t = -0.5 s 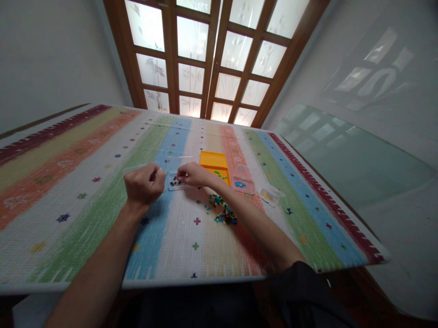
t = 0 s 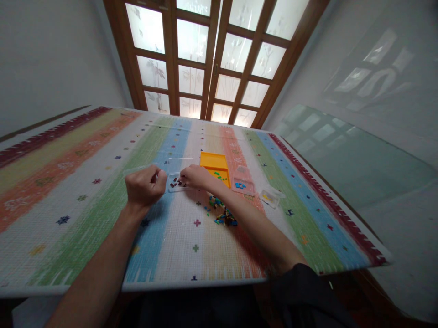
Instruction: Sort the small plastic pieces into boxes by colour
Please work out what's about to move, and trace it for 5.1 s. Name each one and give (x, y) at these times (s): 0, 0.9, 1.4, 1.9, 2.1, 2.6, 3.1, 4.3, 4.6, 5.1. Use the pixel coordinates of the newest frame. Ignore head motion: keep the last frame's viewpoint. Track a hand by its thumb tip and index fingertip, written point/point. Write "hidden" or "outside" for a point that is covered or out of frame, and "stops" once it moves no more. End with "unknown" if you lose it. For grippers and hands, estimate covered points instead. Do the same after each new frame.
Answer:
small green plastic piece: hidden hidden (236, 199) (237, 200) (236, 199) (220, 175) (219, 175) hidden hidden hidden
left hand: (160, 172)/(158, 183) (194, 193)/(192, 197) (199, 203)/(197, 208) (199, 203)/(196, 208) (198, 203)/(196, 207) (197, 201)/(194, 206) (196, 202)/(194, 206) (198, 206)/(196, 210) stops
right hand: (181, 179)/(182, 180) (232, 192)/(232, 196) (240, 202)/(234, 204) (238, 206)/(239, 204) (237, 203)/(238, 201) (220, 180)/(221, 177) (222, 177)/(220, 177) (243, 212)/(236, 210) (238, 215)/(230, 211) (238, 213)/(233, 213)

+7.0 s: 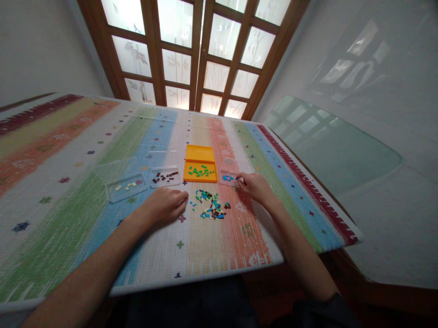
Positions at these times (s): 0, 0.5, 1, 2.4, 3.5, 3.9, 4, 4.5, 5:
right hand: (239, 181)/(237, 180) (240, 181)/(239, 186) (231, 200)/(226, 202) (234, 181)/(233, 181) (222, 222)/(225, 222) (223, 221)/(222, 220) (223, 222)/(222, 221) (223, 224)/(224, 223) (225, 226)/(222, 225)

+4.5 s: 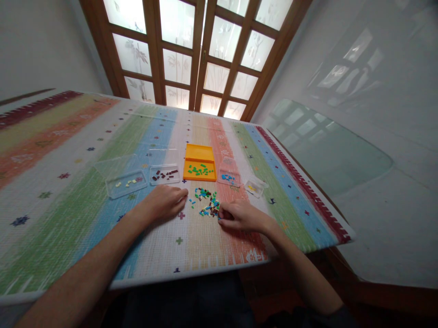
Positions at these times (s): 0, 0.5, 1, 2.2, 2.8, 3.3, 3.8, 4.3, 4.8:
small blue plastic piece: (220, 218) (221, 219) (222, 218) (237, 176) hidden hidden hidden hidden hidden
left hand: (185, 198)/(180, 204) (184, 199)/(180, 205) (185, 199)/(180, 204) (185, 199)/(180, 204) (185, 199)/(181, 204) (183, 198)/(179, 204) (181, 198)/(178, 203) (172, 180)/(175, 180) (173, 181)/(175, 183)
right hand: (221, 221)/(222, 221) (223, 223)/(220, 223) (227, 220)/(221, 224) (238, 177)/(239, 177) (225, 185)/(223, 185) (195, 200)/(194, 204) (193, 199)/(194, 201) (183, 204)/(185, 204) (188, 199)/(187, 199)

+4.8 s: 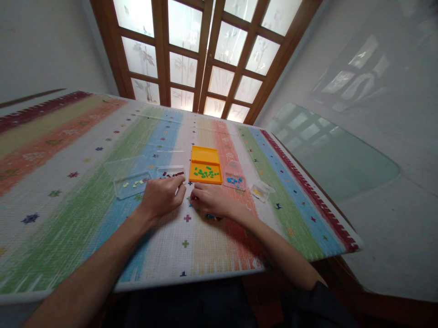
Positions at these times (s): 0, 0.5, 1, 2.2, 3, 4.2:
small blue plastic piece: (191, 200) (188, 202) (239, 179) hidden hidden hidden
left hand: (180, 183)/(181, 185) (181, 185)/(181, 187) (182, 187)/(183, 189) (186, 193)/(184, 195) (186, 193)/(185, 197) (192, 193)/(191, 195)
right hand: (194, 202)/(192, 202) (191, 204)/(192, 204) (240, 180)/(240, 180) (242, 186)/(241, 189) (242, 189)/(237, 184) (203, 192)/(205, 196)

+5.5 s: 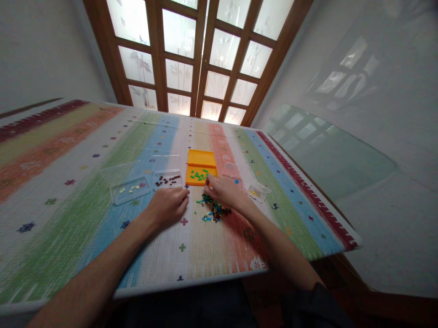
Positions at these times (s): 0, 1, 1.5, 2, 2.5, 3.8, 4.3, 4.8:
small dark brown plastic pieces: (226, 211) (226, 211) (226, 211) (226, 211) (227, 209) hidden (215, 187) (165, 174)
left hand: (186, 198)/(184, 202) (186, 199)/(185, 203) (188, 200)/(186, 205) (226, 214)/(224, 213) (228, 211)/(224, 213) (229, 209)/(228, 214) (216, 190)/(214, 192) (165, 175)/(163, 177)
right hand: (207, 186)/(207, 185) (227, 179)/(222, 182) (233, 206)/(226, 207) (234, 195)/(230, 197) (239, 191)/(234, 192) (236, 193)/(234, 195) stops

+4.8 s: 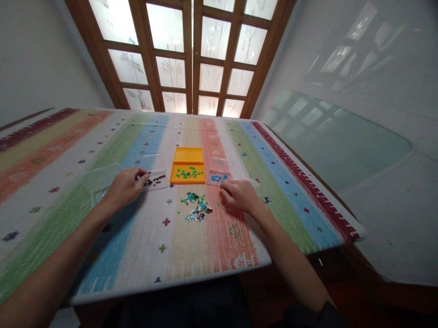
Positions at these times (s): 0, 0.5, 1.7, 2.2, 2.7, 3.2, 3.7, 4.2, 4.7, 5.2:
small dark brown plastic piece: hidden hidden hidden hidden hidden (197, 196) (196, 197) (155, 176) hidden hidden
left hand: (148, 176)/(147, 178) (159, 175)/(161, 175) (173, 171)/(174, 172) (148, 178)/(154, 174) (177, 196)/(185, 193) (195, 199)/(194, 202) (194, 201)/(194, 202) (154, 179)/(156, 179) (157, 180)/(161, 181) (189, 195)/(192, 199)
right hand: (223, 191)/(223, 193) (223, 191)/(223, 193) (222, 194)/(223, 198) (222, 196)/(221, 199) stops

